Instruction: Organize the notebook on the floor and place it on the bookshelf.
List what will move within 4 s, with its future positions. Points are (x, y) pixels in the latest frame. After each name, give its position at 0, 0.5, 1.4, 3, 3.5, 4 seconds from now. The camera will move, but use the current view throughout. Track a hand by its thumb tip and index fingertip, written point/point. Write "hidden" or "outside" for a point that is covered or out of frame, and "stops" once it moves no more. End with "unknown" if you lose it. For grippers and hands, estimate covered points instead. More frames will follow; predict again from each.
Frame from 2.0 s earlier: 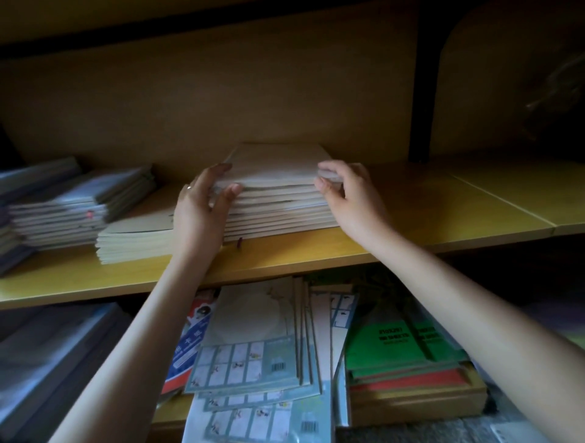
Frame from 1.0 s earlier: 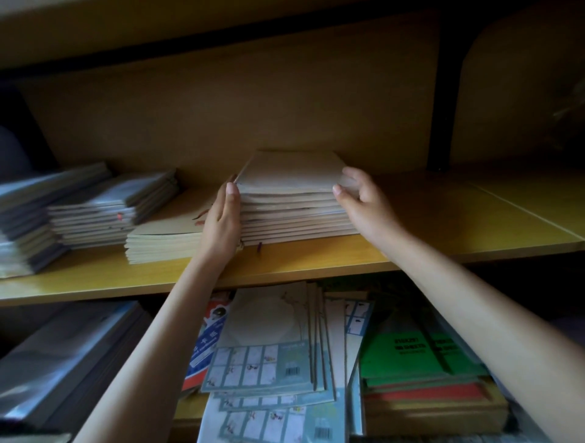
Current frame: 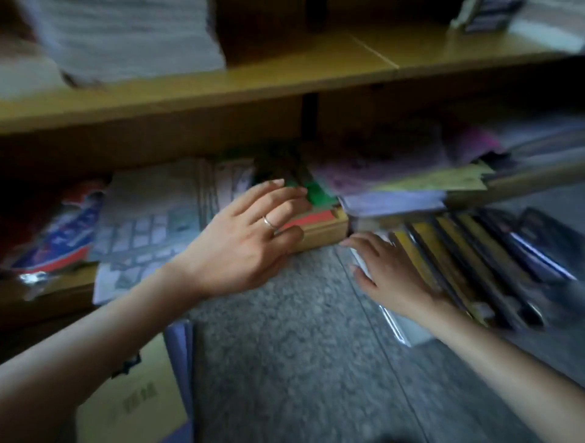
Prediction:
white spiral notebook: (395, 297) (393, 281) (374, 265) outside outside outside
left hand: (288, 239)/(290, 231) (327, 328)/(327, 321) (339, 327)/(349, 303) unknown
right hand: (351, 266)/(342, 247) (394, 331)/(411, 298) (404, 272)/(407, 268) (238, 31)/outside outside outside

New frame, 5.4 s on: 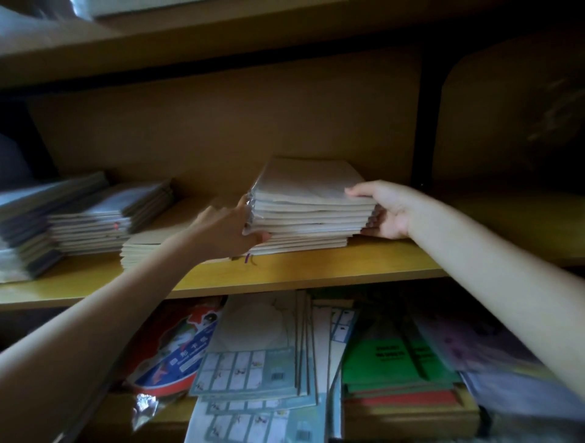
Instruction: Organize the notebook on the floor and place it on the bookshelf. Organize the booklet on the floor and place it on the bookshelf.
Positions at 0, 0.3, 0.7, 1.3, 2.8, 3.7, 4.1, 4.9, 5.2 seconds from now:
white spiral notebook: (308, 181) (331, 184) (427, 192) (426, 202) (399, 187) (402, 190) (395, 189) (399, 196) (399, 196)
stack of wrapped spiral notebooks: (311, 210) (336, 212) (437, 221) (433, 235) (401, 213) (406, 215) (403, 215) (408, 224) (408, 224)
left hand: (271, 230)/(249, 210) (293, 234)/(259, 214) (305, 234)/(284, 206) (292, 234)/(253, 222) (283, 233)/(258, 219) (276, 232)/(262, 218) (276, 232)/(260, 217) (280, 395)/(269, 341) outside
right hand: (340, 195)/(343, 203) (366, 201)/(366, 204) (486, 210)/(487, 215) (478, 220)/(481, 220) (397, 214)/(395, 218) (377, 216)/(369, 219) (357, 204)/(349, 209) (297, 385)/(273, 336) outside

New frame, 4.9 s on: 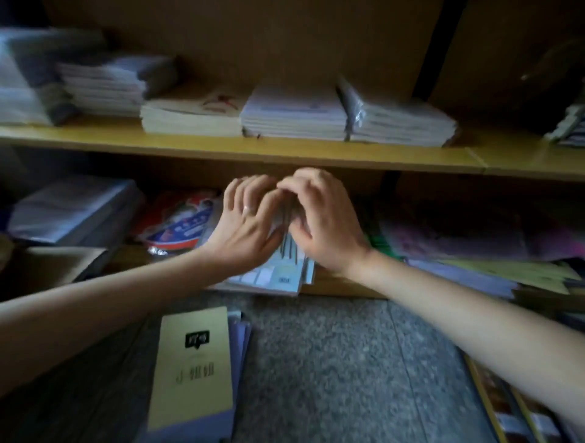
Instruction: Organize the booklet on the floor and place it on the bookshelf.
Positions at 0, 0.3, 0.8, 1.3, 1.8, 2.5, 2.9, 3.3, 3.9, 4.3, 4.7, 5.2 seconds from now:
yellow notebook with Chinese lettering: (192, 367) (194, 366) (198, 360) (310, 347) (362, 366) (329, 341) (299, 336) (296, 334) (282, 207) (311, 303) (280, 269) hidden
purple notebook: (194, 427) (194, 427) (190, 423) (314, 415) (368, 429) (364, 386) (362, 384) (367, 327) (320, 250) (321, 223) (289, 193) (308, 162)
gray-blue notebook: hidden outside outside (300, 433) outside (373, 431) stops
purple notebook: (243, 343) (243, 343) (238, 339) hidden hidden hidden hidden (374, 331) stops
left hand: (284, 223)/(280, 187) (198, 379)/(158, 345) (200, 388)/(194, 369) (307, 371)/(298, 356) (338, 378)/(318, 360) (307, 338)/(310, 310) (281, 336)/(280, 308) (281, 326)/(297, 301) (292, 256)/(282, 199) (287, 224)/(272, 179) (254, 195)/(243, 149) (283, 181)/(274, 139)
right hand: (297, 215)/(285, 181) (264, 383)/(249, 355) (222, 384)/(220, 376) (313, 359)/(345, 355) (390, 400)/(389, 363) (353, 402)/(384, 391) (378, 420)/(384, 405) (387, 365)/(375, 340) (335, 292)/(340, 269) (340, 262)/(357, 210) (319, 237)/(343, 183) (336, 203)/(352, 160)

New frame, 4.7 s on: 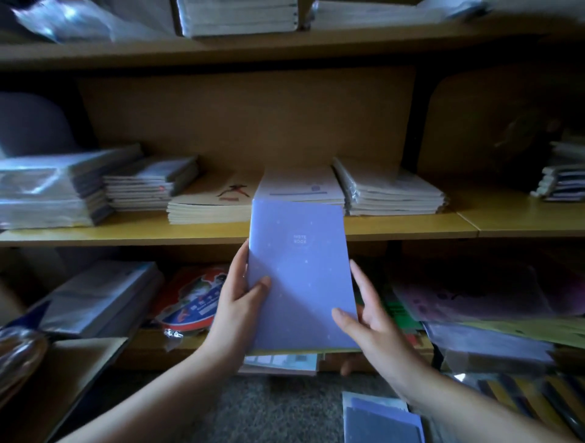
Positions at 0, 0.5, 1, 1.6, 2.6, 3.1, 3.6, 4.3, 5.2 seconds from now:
yellow notebook with Chinese lettering: (297, 352) hidden hidden (211, 208) (220, 199) (224, 196) (209, 197) stops
purple notebook: (300, 276) (314, 249) (283, 190) (220, 187) (219, 180) (223, 178) (220, 185) stops
left hand: (268, 277)/(257, 237) (294, 266)/(283, 229) (259, 204)/(260, 192) (192, 195)/(172, 183) (222, 194)/(232, 186) (218, 190)/(218, 187) (282, 302)/(289, 298) (225, 218)/(216, 204) (308, 294)/(315, 274)
right hand: (331, 313)/(347, 260) (343, 279)/(353, 239) (304, 200)/(317, 179) (253, 210)/(238, 196) (233, 215)/(226, 196) (237, 215)/(230, 207) (312, 285)/(308, 298) (286, 324)/(279, 337) (338, 322)/(323, 321)

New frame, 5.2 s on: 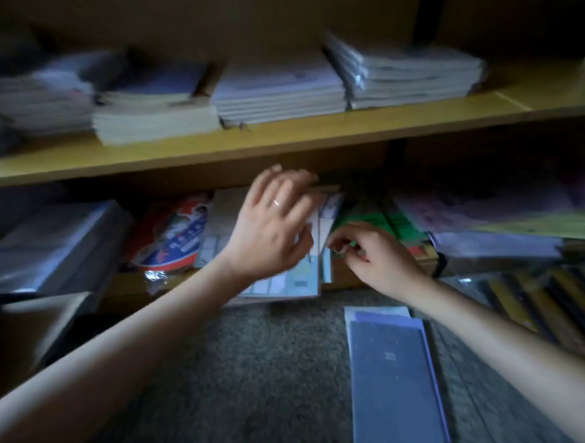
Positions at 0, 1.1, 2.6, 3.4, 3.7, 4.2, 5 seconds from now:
gray-blue notebook: (395, 384) (415, 377) (371, 350) (221, 220) (102, 116) (32, 72) hidden
purple notebook: (424, 352) (438, 385) (408, 343) (310, 153) (84, 25) (54, 18) (71, 39)
left hand: (307, 220)/(314, 193) (382, 387)/(371, 356) (342, 344)/(350, 326) (282, 215)/(259, 161) (137, 108)/(124, 78) (81, 65)/(86, 60) (149, 138)/(152, 105)
right hand: (344, 248)/(327, 249) (432, 391)/(425, 381) (444, 338)/(433, 335) (352, 203)/(382, 143) (187, 164)/(176, 78) (145, 88)/(134, 84) (178, 129)/(182, 111)

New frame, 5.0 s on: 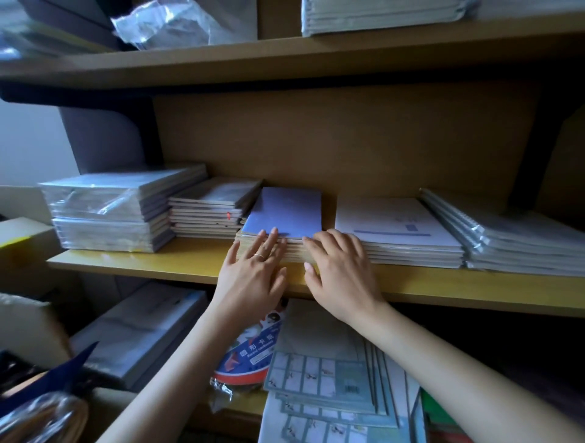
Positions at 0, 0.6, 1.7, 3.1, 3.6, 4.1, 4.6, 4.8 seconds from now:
left hand: (286, 268)/(287, 236) (292, 236)/(286, 226) (269, 222)/(251, 217) outside outside outside outside outside
right hand: (308, 263)/(309, 245) (294, 242)/(300, 217) (293, 256)/(313, 219) outside outside outside outside outside

